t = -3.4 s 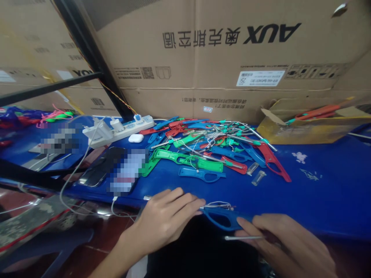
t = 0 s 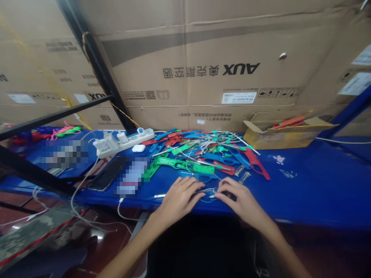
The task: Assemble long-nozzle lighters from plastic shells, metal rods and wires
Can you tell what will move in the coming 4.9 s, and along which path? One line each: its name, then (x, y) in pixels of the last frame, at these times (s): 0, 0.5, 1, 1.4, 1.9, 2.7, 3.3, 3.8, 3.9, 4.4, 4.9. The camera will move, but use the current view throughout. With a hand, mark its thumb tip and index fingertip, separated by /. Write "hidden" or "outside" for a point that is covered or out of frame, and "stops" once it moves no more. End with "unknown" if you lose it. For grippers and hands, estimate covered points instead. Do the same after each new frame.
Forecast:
red-handled screwdriver: (222, 181) (223, 184) (223, 185) (220, 180) (217, 175) (221, 184) (221, 187) (221, 189) (222, 189) (222, 189) (222, 185)
right hand: (216, 193)/(218, 197) (218, 194)/(215, 195) (218, 195)/(214, 192) (215, 190)/(208, 186) (215, 185)/(211, 189) (216, 193)/(211, 191) (216, 195)/(213, 193) stops

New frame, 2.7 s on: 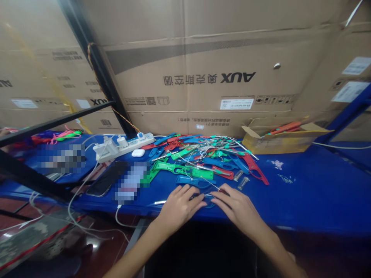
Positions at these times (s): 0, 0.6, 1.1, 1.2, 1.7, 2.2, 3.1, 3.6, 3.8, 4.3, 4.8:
red-handled screwdriver: (220, 189) (220, 192) (221, 194) (221, 195) (221, 194) (221, 190) (225, 187) (257, 176) (254, 176) (235, 188) (229, 192)
small green plastic trigger: hidden hidden hidden hidden hidden hidden hidden hidden hidden (220, 156) (208, 193)
left hand: (206, 204)/(205, 197) (205, 203)/(204, 197) (204, 201)/(204, 199) (204, 202)/(204, 199) (208, 202)/(205, 198) (205, 199)/(205, 196) (205, 202)/(207, 193) (229, 164)/(226, 162) (231, 162)/(230, 160) (225, 167)/(223, 163) (204, 192)/(205, 193)
right hand: (215, 199)/(211, 196) (215, 200)/(212, 199) (215, 203)/(213, 202) (216, 204)/(212, 202) (217, 204)/(212, 202) (216, 201)/(214, 200) (220, 198)/(214, 193) (241, 186)/(239, 178) (241, 186)/(238, 179) (229, 198)/(221, 195) (224, 203)/(220, 201)

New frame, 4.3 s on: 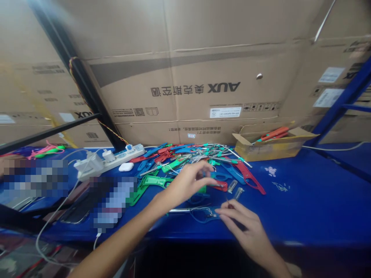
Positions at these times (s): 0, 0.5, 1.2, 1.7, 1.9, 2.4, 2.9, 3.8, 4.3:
red-handled screwdriver: (228, 202) (223, 206) (221, 210) (221, 210) stops
small green plastic trigger: (211, 168) (200, 211) (203, 214) (204, 215) stops
left hand: (216, 180)/(214, 175) (196, 209)/(197, 211) (199, 211)/(198, 213) (200, 211)/(199, 214) (201, 212)/(200, 214) (200, 211)/(198, 212) (202, 211)/(198, 212) stops
right hand: (223, 215)/(214, 212) (218, 220)/(214, 218) (217, 223)/(212, 221) stops

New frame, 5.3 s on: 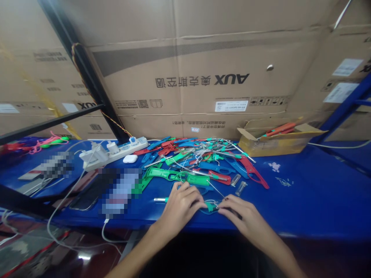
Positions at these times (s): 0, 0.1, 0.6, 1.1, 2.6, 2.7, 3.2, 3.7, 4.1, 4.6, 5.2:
right hand: (220, 210)/(217, 213) (220, 209)/(216, 212) (219, 210)/(216, 213) (220, 209)/(215, 211) (220, 209)/(218, 213) (220, 209)/(218, 213) (219, 208)/(217, 212) (219, 208)/(217, 212) (220, 208)/(218, 213) (219, 208)/(218, 213) (220, 210)/(211, 205)

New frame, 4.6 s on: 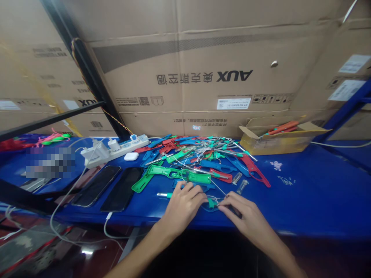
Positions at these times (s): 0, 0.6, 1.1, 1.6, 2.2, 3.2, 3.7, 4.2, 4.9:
red-handled screwdriver: (226, 195) (224, 196) (223, 198) (223, 198) (228, 194) (226, 188) (222, 190) (220, 185) (220, 190)
left hand: (209, 199)/(207, 200) (208, 201)/(207, 200) (142, 188)/(142, 174) unknown
right hand: (221, 206)/(219, 211) (222, 208)/(213, 203) (222, 209)/(211, 204) (223, 210)/(213, 206) (221, 207)/(215, 198) (218, 198)/(218, 203) (215, 198)/(212, 198) (215, 196)/(217, 201) (217, 197)/(216, 201)

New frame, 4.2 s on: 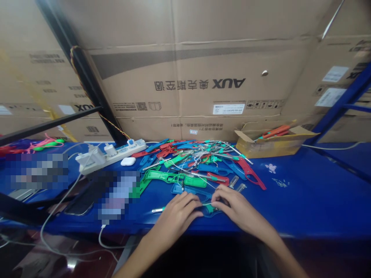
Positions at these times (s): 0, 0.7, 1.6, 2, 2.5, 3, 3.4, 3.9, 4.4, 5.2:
red-handled screwdriver: (217, 189) (217, 194) (217, 194) (216, 193) (217, 191) (216, 194) (215, 196) stops
right hand: (212, 200)/(214, 205) (215, 201)/(214, 205) (214, 204)/(212, 208) (213, 206)/(209, 207) (216, 200)/(209, 201) (218, 206)/(211, 203) stops

